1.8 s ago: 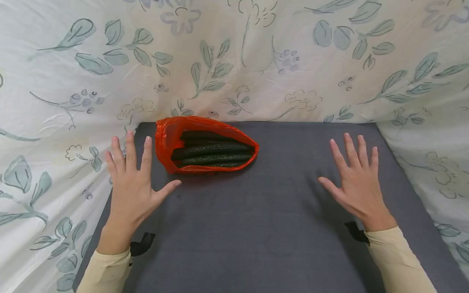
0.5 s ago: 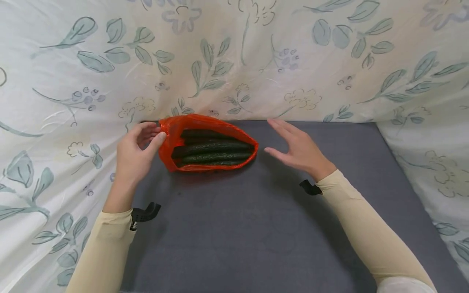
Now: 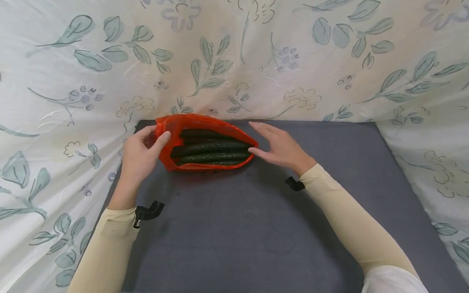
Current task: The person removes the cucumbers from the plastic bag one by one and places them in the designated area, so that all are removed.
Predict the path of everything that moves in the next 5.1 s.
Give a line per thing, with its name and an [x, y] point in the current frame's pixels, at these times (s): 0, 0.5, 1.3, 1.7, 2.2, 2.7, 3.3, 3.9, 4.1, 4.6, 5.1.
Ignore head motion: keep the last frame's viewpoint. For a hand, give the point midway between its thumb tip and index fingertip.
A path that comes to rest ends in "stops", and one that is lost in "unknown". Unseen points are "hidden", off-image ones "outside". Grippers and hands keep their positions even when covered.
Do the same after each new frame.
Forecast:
green cucumber: [211, 146] [211, 146] [211, 146] [211, 146] [209, 146] [209, 145] [213, 140] [225, 134] [232, 131] [255, 130] [275, 128]
left hand: [168, 129] [168, 141] [175, 135] [177, 135] [176, 135] [174, 135] [174, 134] [175, 133] [174, 134] stops
right hand: [250, 138] [236, 143] [227, 145] [227, 145] [230, 147] [230, 145] [238, 138] [258, 133] [265, 132] [285, 130] [304, 130]

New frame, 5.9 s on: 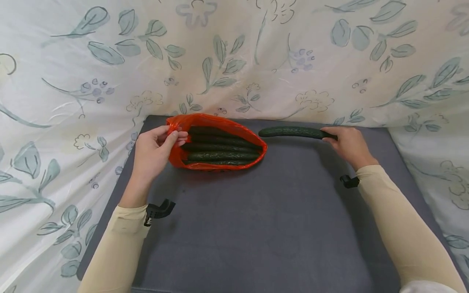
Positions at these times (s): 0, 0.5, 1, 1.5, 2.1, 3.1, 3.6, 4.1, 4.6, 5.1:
green cucumber: [297, 132] [298, 135] [301, 137] [304, 139] [309, 137] stops
right hand: [325, 135] [324, 137] [330, 140] [332, 142] [331, 143] [301, 132] [279, 138] [261, 143] [251, 149] [243, 157]

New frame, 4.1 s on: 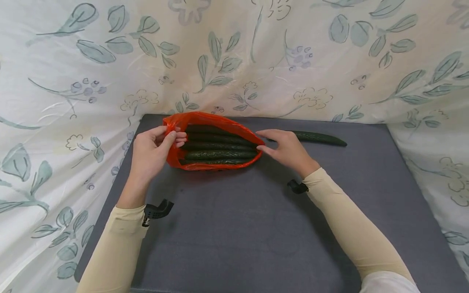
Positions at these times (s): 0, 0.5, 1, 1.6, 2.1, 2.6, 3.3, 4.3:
right hand: [259, 142] [249, 147] [241, 156] [236, 162] [236, 165] [236, 164] [238, 167] [237, 152]

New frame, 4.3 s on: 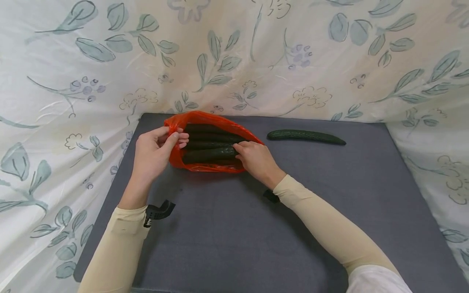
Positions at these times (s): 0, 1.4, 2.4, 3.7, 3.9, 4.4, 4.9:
long green cucumber: [220, 153] [232, 141] [266, 135] [303, 136] [305, 137] [304, 143] [305, 146]
right hand: [236, 151] [263, 140] [297, 136] [336, 138] [337, 141] [336, 145] [335, 150]

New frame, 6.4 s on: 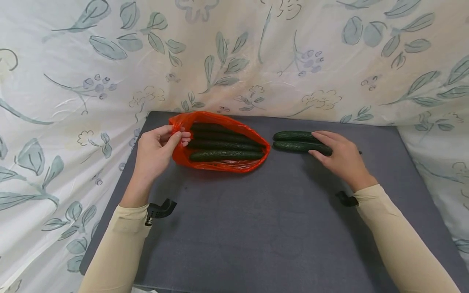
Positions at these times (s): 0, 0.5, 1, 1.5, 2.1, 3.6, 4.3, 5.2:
green cucumber: [226, 155] [226, 155] [226, 155] [226, 155] [226, 155] [223, 148] [231, 145] [263, 146]
right hand: [314, 144] [282, 146] [260, 150] [247, 151] [244, 154] [242, 148] [258, 145] [289, 148]

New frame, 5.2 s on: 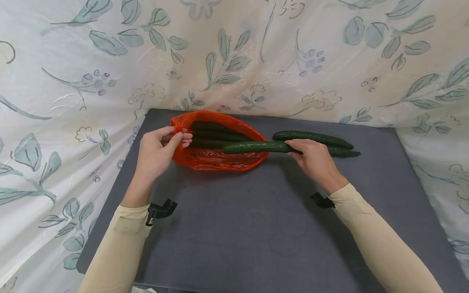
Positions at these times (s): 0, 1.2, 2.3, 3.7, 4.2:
green cucumber: [264, 146] [301, 148] [314, 155] [309, 161] [308, 161]
right hand: [289, 148] [329, 152] [341, 160] [332, 161] [330, 163]

